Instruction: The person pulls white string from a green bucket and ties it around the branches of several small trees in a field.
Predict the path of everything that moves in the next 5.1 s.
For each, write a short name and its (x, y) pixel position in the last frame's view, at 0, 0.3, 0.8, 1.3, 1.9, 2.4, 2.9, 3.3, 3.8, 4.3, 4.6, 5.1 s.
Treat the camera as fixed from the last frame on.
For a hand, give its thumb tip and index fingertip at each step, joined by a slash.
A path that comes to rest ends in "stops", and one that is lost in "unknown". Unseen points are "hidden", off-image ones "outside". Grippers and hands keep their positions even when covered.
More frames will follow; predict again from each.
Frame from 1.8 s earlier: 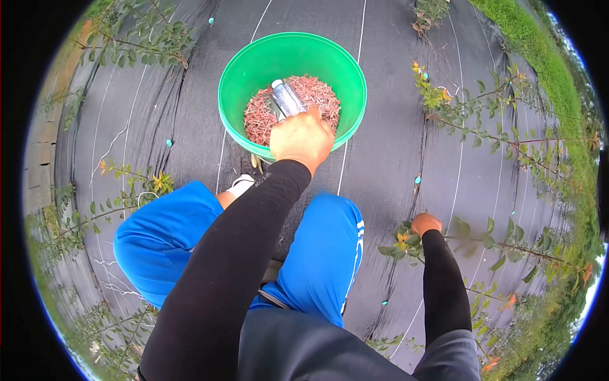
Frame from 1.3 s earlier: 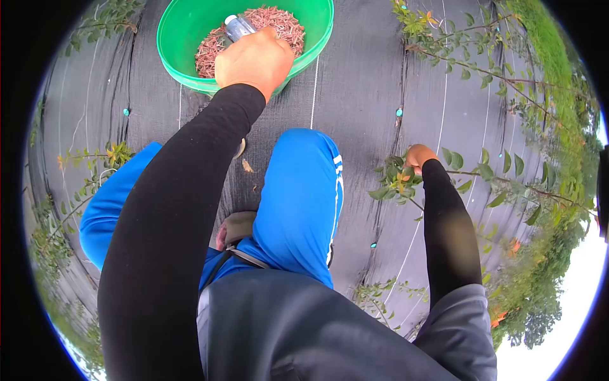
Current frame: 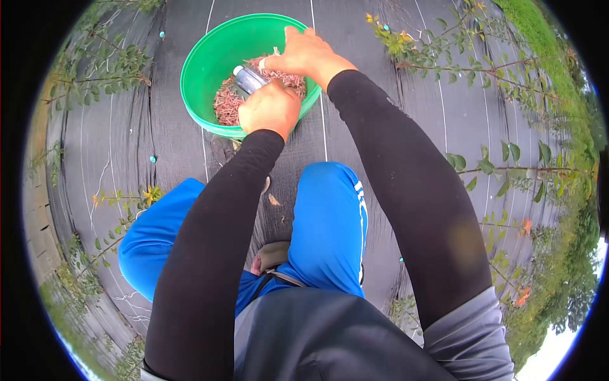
white wire tie: hidden hidden hidden hidden (387, 182) (389, 181) (388, 200) (401, 186) (407, 188) (399, 192) (406, 190) (406, 190)
left hand: (286, 89)/(279, 94) (286, 93)/(282, 95) (281, 95)/(277, 85) (406, 190)/(416, 168) (397, 180)/(401, 172) (368, 178)/(369, 172) (377, 180)/(378, 179) (398, 180)/(398, 181) (399, 173)/(402, 165) (402, 174)/(405, 174) stops
right hand: (270, 58)/(294, 38) (421, 100)/(411, 95) (407, 223)/(405, 218) (413, 200)/(410, 196) (387, 196)/(387, 193) (378, 185)/(375, 181) (384, 201)/(380, 199) (387, 195)/(383, 193) (364, 189)/(359, 188) (403, 198)/(399, 197) (415, 192)/(409, 192) (408, 194)/(405, 194)

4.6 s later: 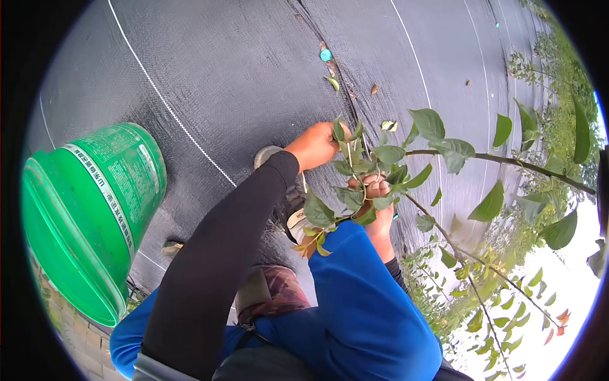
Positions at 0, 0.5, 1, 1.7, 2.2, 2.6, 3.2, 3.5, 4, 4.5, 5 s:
white wire tie: (360, 179) (358, 174) (365, 160) (367, 101) (298, 117) (319, 146) (260, 147) (225, 137) (324, 53) (437, 157) (444, 278)
left hand: (344, 145)/(349, 144) (344, 144)/(343, 145) (348, 149)/(346, 148) (342, 149)/(350, 145) (330, 128)/(332, 132) (325, 158)/(324, 153) (306, 181)/(311, 181) (277, 161)/(282, 163) (354, 52)/(346, 63) (364, 63)/(349, 44) outside
right hand: (377, 181)/(366, 183) (366, 185)/(361, 186) (377, 191)/(372, 188) (390, 108)/(370, 101) (270, 124)/(295, 125) (255, 161)/(277, 160) (404, 260)/(386, 265) (370, 185)/(363, 184) (453, 95)/(434, 92) (519, 121)/(518, 124) (491, 341)/(488, 344)

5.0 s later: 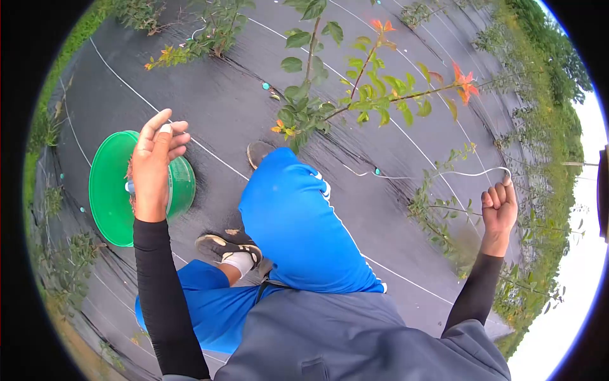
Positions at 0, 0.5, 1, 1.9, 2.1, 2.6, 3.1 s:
white wire tie: (428, 176) (355, 166) (163, 177) (72, 244) (90, 302) (120, 331) (120, 331)
left hand: (168, 126)/(173, 112) (159, 250)/(163, 225) (119, 364)/(102, 344) outside (204, 367)/(202, 362) (193, 332)/(193, 333) (191, 329)/(192, 332)
right hand: (509, 180)/(507, 183) (570, 226)/(569, 234) (267, 158)/(213, 225) (120, 330)/(118, 320) (107, 362)/(92, 357) (146, 200)/(129, 175) (154, 172)/(152, 150)

